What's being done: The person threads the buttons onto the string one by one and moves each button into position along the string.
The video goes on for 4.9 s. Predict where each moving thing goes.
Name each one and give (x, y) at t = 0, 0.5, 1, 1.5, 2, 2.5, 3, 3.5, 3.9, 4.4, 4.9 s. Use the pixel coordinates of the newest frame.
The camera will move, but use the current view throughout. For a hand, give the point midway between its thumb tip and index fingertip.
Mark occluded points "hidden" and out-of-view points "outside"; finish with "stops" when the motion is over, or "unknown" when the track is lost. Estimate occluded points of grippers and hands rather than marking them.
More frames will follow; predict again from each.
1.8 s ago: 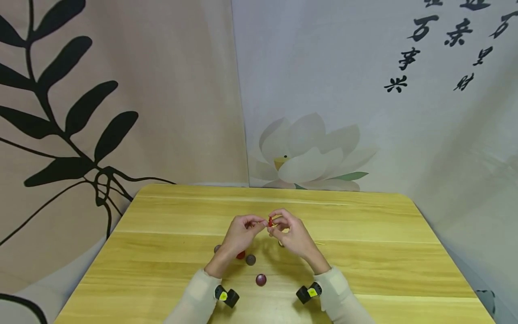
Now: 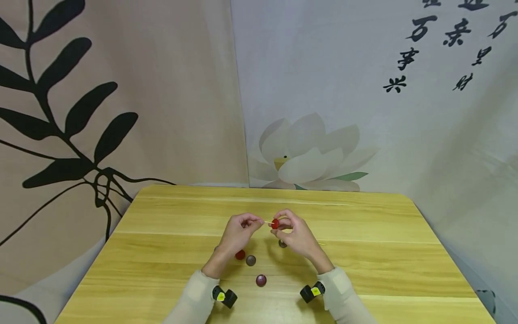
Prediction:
red button: (275, 223) (278, 226) (281, 230) (287, 231) (286, 234) (283, 237) stops
right hand: (268, 225) (272, 227) (275, 232) (281, 232) (279, 235) (276, 237) (277, 240) (277, 239) (278, 236) (280, 228) (270, 221)

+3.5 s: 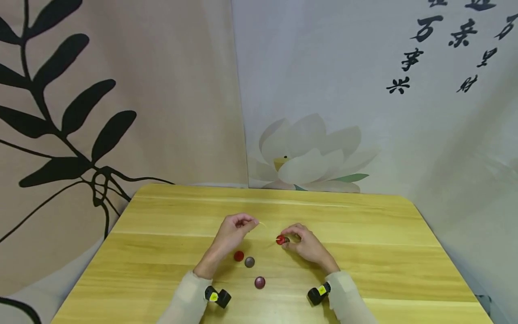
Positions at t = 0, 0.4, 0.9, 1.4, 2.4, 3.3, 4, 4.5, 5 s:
thin yellow string: (271, 232) (272, 233) (272, 232) (274, 233) (272, 233) (272, 231) (280, 233) (287, 236) (290, 239)
left hand: (252, 223) (254, 225) (254, 225) (256, 227) (259, 228) (257, 226) (231, 224) (215, 234) (216, 242)
right hand: (277, 241) (277, 237) (280, 230) (270, 223) (260, 227) (265, 229) (268, 224) (274, 222) (278, 225)

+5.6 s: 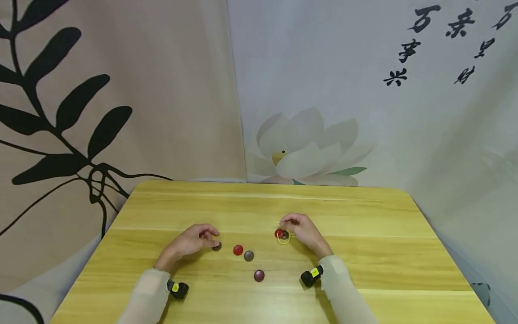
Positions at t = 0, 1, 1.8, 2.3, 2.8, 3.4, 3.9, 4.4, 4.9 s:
gray-brown button: (217, 246) (216, 246) (216, 245) (217, 244) (219, 240) (224, 226) (229, 216) (238, 213) (247, 213)
thin yellow string: (287, 238) (287, 238) (287, 238) (288, 238) (288, 238) (286, 234) (282, 228) stops
left hand: (214, 239) (215, 243) (213, 243) (213, 242) (213, 239) (218, 225) (223, 217) (232, 213) (240, 213)
right hand: (276, 224) (276, 223) (277, 224) (276, 225) (276, 224) (276, 217) (271, 215) stops

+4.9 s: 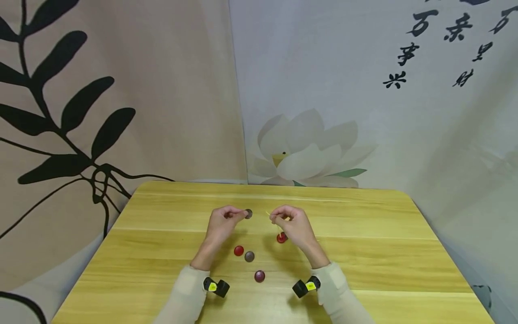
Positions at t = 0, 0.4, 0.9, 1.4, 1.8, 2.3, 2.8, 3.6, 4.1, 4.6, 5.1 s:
gray-brown button: (248, 213) (256, 215) (259, 215) (262, 215) (263, 215) (263, 215) (262, 215) (264, 216) stops
left hand: (241, 214) (248, 215) (252, 215) (256, 215) (256, 215) (256, 216) (255, 216) (257, 216) stops

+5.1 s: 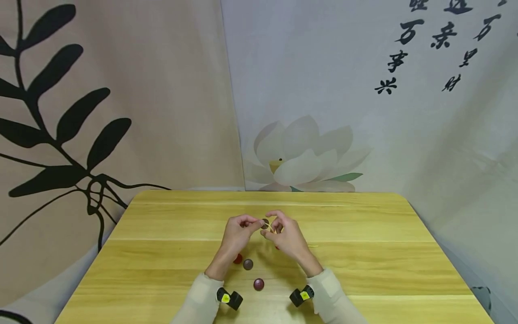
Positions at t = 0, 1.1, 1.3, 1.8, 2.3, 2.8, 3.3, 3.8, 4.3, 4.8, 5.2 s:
gray-brown button: (265, 223) (267, 224) (266, 225) (266, 225) (266, 225) (266, 224) (266, 226) (267, 227) (270, 229) (274, 234) (277, 237)
thin yellow string: (273, 231) (275, 233) (273, 235) (273, 235) (273, 235) (273, 234) (270, 230) (263, 226) stops
left hand: (257, 223) (255, 219) (254, 220) (255, 223) (255, 223) (255, 223) (251, 223) (249, 222) stops
right hand: (259, 224) (258, 226) (258, 227) (257, 226) (257, 227) (257, 226) (259, 228) (260, 228) (264, 230) (268, 235) (270, 238)

